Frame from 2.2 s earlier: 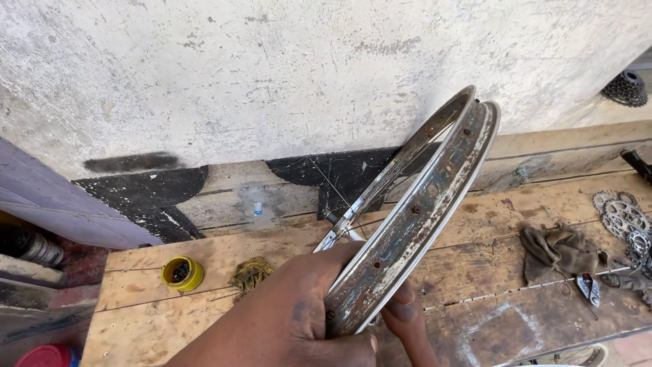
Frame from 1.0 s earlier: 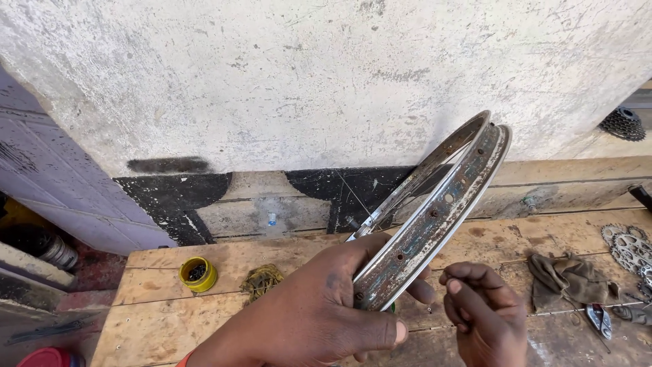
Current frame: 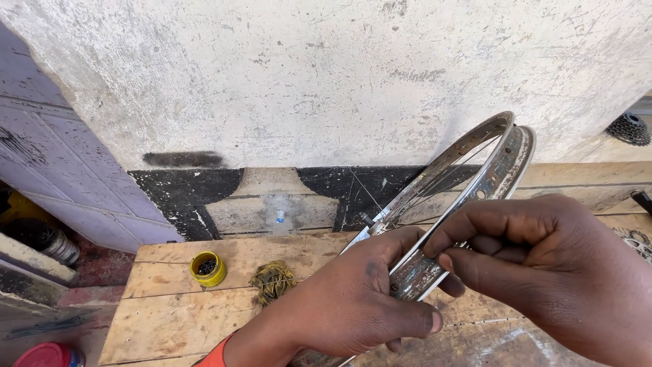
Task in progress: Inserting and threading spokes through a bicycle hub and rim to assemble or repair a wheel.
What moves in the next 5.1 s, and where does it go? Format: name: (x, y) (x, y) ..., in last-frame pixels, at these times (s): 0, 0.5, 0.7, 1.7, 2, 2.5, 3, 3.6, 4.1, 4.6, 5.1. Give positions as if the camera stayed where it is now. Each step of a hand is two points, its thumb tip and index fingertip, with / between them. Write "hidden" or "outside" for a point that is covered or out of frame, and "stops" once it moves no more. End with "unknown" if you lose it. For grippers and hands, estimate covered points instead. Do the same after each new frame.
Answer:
rusty spoked bicycle wheel: (428, 224) (427, 225) (429, 225) (429, 228) (427, 228) (413, 235) (404, 224) (409, 222) (414, 217) (419, 193) (428, 186)
left hand: (430, 320)/(453, 274) (427, 320)/(454, 277) (429, 320)/(453, 289) (430, 320)/(453, 279) (429, 319)/(454, 285) (414, 305)/(435, 262) (402, 297)/(420, 240) (407, 234)/(418, 242) (395, 202)/(388, 203) (378, 184)/(371, 196) (387, 185)/(380, 200)
right hand: (455, 269)/(432, 273) (456, 266)/(431, 268) (460, 262)/(435, 271) (453, 272)/(450, 275) (452, 262)/(453, 266) (451, 239)/(429, 234) (443, 224)/(444, 230) (405, 244)/(435, 253) (417, 223)/(447, 243) (382, 216)/(425, 231) (387, 216)/(428, 231)

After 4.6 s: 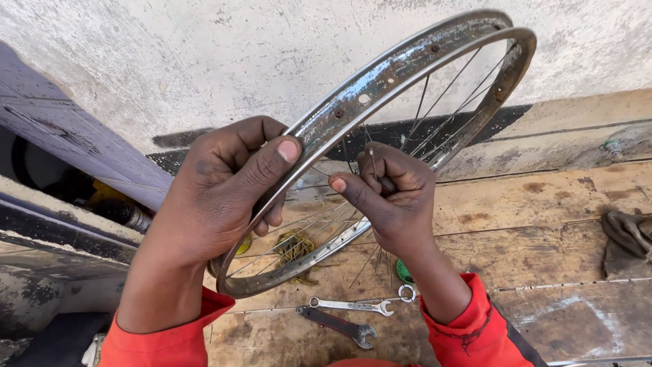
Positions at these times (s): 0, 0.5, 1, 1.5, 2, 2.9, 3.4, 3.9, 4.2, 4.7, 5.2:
rusty spoked bicycle wheel: (367, 153) (376, 143) (376, 151) (338, 167) (333, 176) (333, 186) (330, 188) (330, 191) (343, 193) (333, 191) (341, 193)
left hand: (290, 146)/(299, 161) (297, 147)/(304, 165) (298, 158)/(308, 176) (287, 162)/(340, 187) (282, 188)/(322, 170) (314, 209)/(315, 205) (306, 216)/(292, 195) (324, 213)/(313, 210) (304, 207)/(334, 214) (296, 210)/(311, 215) (306, 219)/(307, 216)
right hand: (334, 182)/(385, 199) (338, 183)/(389, 199) (337, 191)/(393, 209) (335, 204)/(381, 221) (347, 211)/(388, 230) (354, 221)/(393, 237) (354, 218)/(392, 237) (353, 221)/(389, 239) (361, 228)/(398, 243) (366, 224)/(359, 214) (374, 230)/(392, 244)

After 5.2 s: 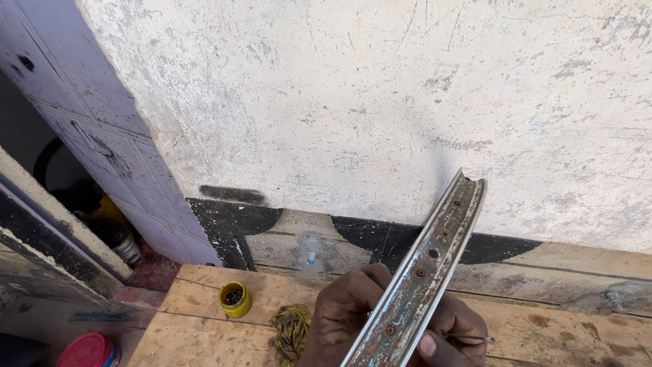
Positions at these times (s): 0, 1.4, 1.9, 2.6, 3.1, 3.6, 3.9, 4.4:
rusty spoked bicycle wheel: (407, 296) (409, 297) (409, 295) (408, 296) (405, 303) (408, 297) (398, 306) (393, 303)
left hand: (391, 321)/(390, 318) (386, 314)/(410, 329) (391, 312)/(418, 322) (398, 316)/(399, 318) (398, 327)/(410, 330) (445, 344)/(445, 225) (389, 353)/(429, 251) (383, 324)/(395, 284)
right hand: (424, 335)/(437, 351) (423, 331)/(435, 354) (425, 330)/(438, 350) (413, 327)/(411, 329) (425, 300)/(423, 268) (420, 313)/(411, 322) (404, 297)/(391, 309) (391, 306)/(381, 328)

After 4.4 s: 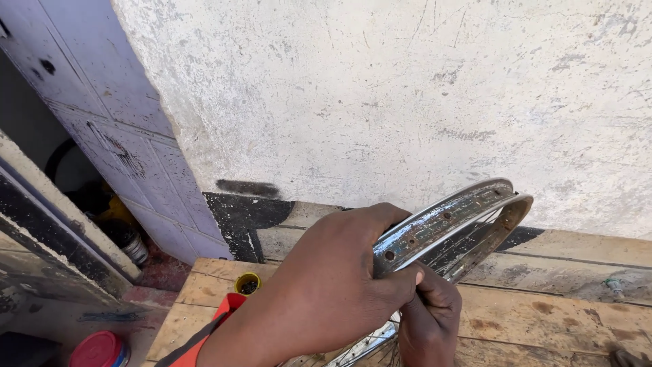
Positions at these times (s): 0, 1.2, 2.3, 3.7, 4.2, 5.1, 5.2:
rusty spoked bicycle wheel: (407, 270) (402, 284) (390, 297) (402, 290) (404, 288) (417, 289) (419, 289)
left hand: (405, 277)/(412, 249) (426, 260)/(427, 248) (411, 285)/(434, 252) (418, 310)/(433, 272) (418, 310)/(433, 277) (420, 309)/(438, 283) (426, 311)/(441, 287)
right hand: (403, 279)/(395, 299) (476, 299)/(466, 282) (487, 252)/(466, 235) (455, 260)/(451, 272) (465, 261)/(450, 278) (472, 269)/(482, 279) (464, 272)/(481, 285)

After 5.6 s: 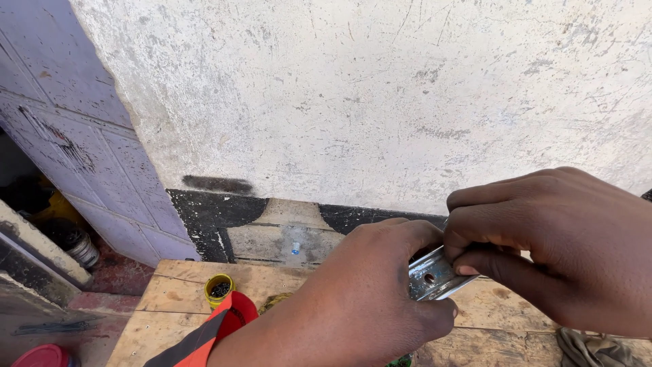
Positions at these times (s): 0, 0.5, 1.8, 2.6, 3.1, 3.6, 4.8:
rusty spoked bicycle wheel: (422, 291) (427, 284) (394, 281) (407, 260) (408, 257) (409, 250) (415, 250)
left hand: (439, 321)/(446, 287) (448, 309)/(445, 286) (425, 304)/(407, 239) (428, 210)/(434, 215) (424, 204)/(435, 206) (430, 196)/(446, 191) (438, 195)/(451, 191)
right hand: (471, 264)/(477, 280) (487, 255)/(483, 271) (432, 210)/(447, 221) (435, 193)/(430, 200) (432, 184)/(431, 190) (436, 171)/(434, 177) (443, 178)/(439, 182)

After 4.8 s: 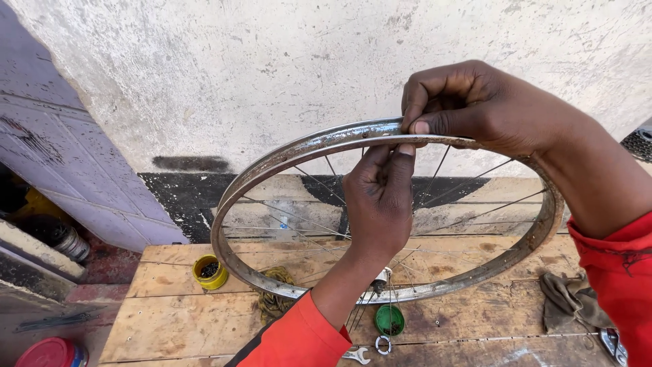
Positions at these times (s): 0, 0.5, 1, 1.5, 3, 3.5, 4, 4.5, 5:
rusty spoked bicycle wheel: (387, 212) (384, 211) (383, 211) (382, 214) (379, 215) (375, 220) (371, 222) (363, 232) (365, 229)
left hand: (408, 151)/(422, 146) (407, 147)/(413, 145) (410, 144)/(416, 143) (416, 150)/(421, 150) (410, 152)/(418, 143) (412, 159)/(422, 149) (410, 164)/(425, 165) (414, 180)/(427, 175) (413, 175)/(432, 175)
right hand: (413, 132)/(408, 138) (415, 129)/(408, 134) (416, 123)/(412, 131) (418, 132)/(417, 140) (432, 132)/(424, 129) (430, 146)/(425, 148) (426, 136)/(420, 147) (426, 144)/(420, 143) (431, 146)/(425, 146)

